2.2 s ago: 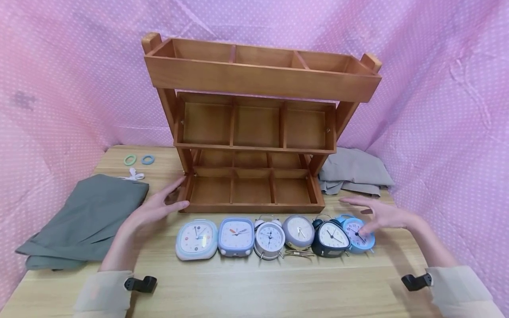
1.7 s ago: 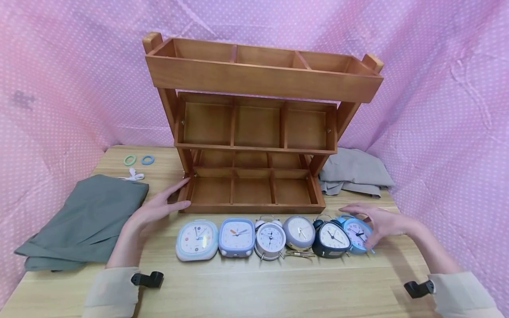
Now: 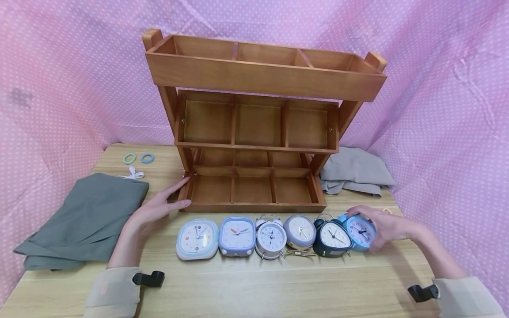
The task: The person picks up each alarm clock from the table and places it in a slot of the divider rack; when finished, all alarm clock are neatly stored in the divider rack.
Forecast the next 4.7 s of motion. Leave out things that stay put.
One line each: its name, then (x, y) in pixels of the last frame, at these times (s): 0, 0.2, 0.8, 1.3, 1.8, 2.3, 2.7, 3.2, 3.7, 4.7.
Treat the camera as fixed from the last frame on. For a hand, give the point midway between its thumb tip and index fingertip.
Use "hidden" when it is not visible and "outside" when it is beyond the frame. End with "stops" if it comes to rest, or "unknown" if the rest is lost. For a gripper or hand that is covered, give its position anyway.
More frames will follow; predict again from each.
blue round alarm clock: (360, 232) (361, 229) (346, 203) (284, 189) (240, 184) (216, 180) (213, 183) (211, 187) stops
right hand: (359, 238) (361, 234) (345, 206) (280, 191) (235, 185) (211, 182) (209, 182) (205, 186) stops

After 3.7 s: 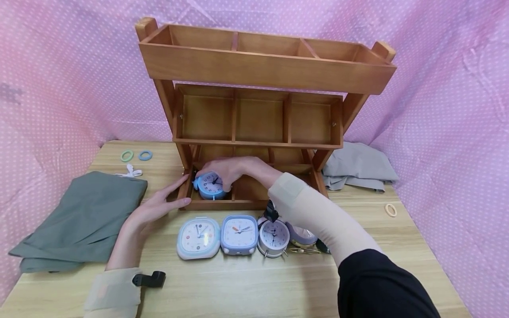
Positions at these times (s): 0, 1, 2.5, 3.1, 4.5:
dark triangular alarm clock: (323, 246) (323, 246) (323, 246) (323, 246) (337, 233)
right hand: (206, 184) (207, 187) (206, 188) (241, 179) (334, 234)

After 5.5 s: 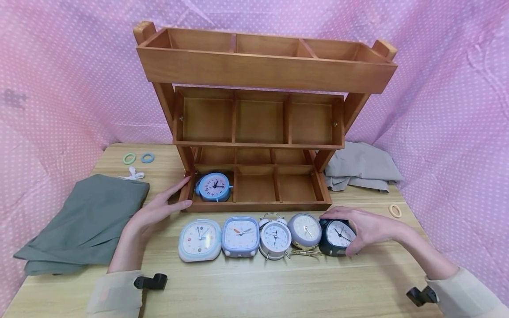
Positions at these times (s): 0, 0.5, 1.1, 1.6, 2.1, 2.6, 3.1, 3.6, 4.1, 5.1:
dark triangular alarm clock: (337, 236) (343, 234) (327, 209) (283, 188) (261, 176) (255, 179) (255, 183) stops
right hand: (333, 238) (339, 236) (320, 208) (276, 185) (254, 172) (247, 173) (247, 178) (247, 180) stops

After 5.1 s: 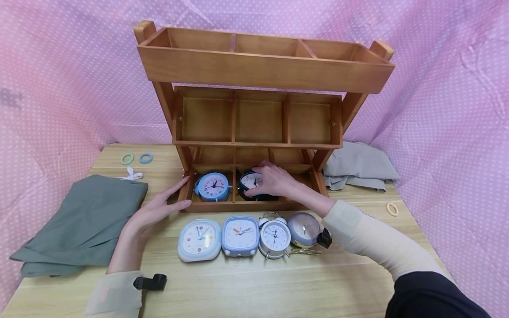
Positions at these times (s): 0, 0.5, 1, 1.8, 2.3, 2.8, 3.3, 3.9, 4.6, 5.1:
lavender round alarm clock with gold stand: (304, 229) (304, 229) (304, 229) (304, 229) (304, 229) (305, 229) (305, 228) (306, 229) (319, 204) (307, 184)
right hand: (247, 183) (247, 183) (256, 175) (292, 203) (299, 226) (302, 232) (300, 233) (302, 234) (317, 207) (305, 186)

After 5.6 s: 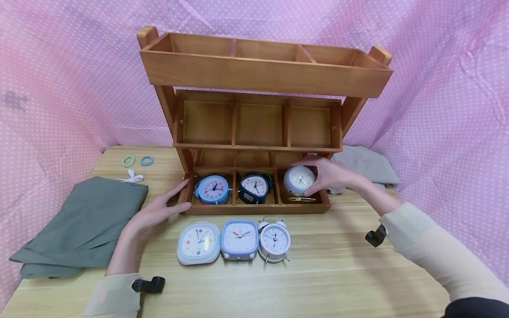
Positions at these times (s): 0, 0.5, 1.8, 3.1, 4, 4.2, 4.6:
right hand: (296, 182) (293, 182) (291, 188) (292, 179) (270, 230) (269, 238) (267, 244)

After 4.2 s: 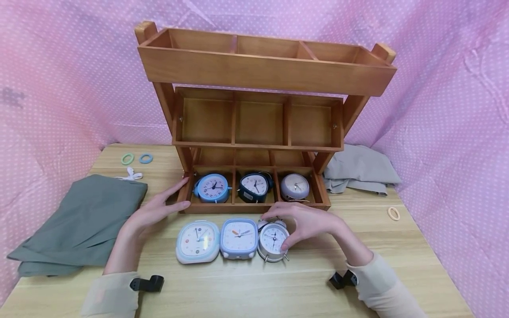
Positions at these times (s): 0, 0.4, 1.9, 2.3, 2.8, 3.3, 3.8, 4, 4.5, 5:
white twin-bell alarm clock: (273, 239) (273, 239) (279, 235) (293, 206) (307, 160) (317, 124) stops
right hand: (268, 237) (267, 244) (273, 242) (288, 213) (305, 164) (311, 124) (309, 121) stops

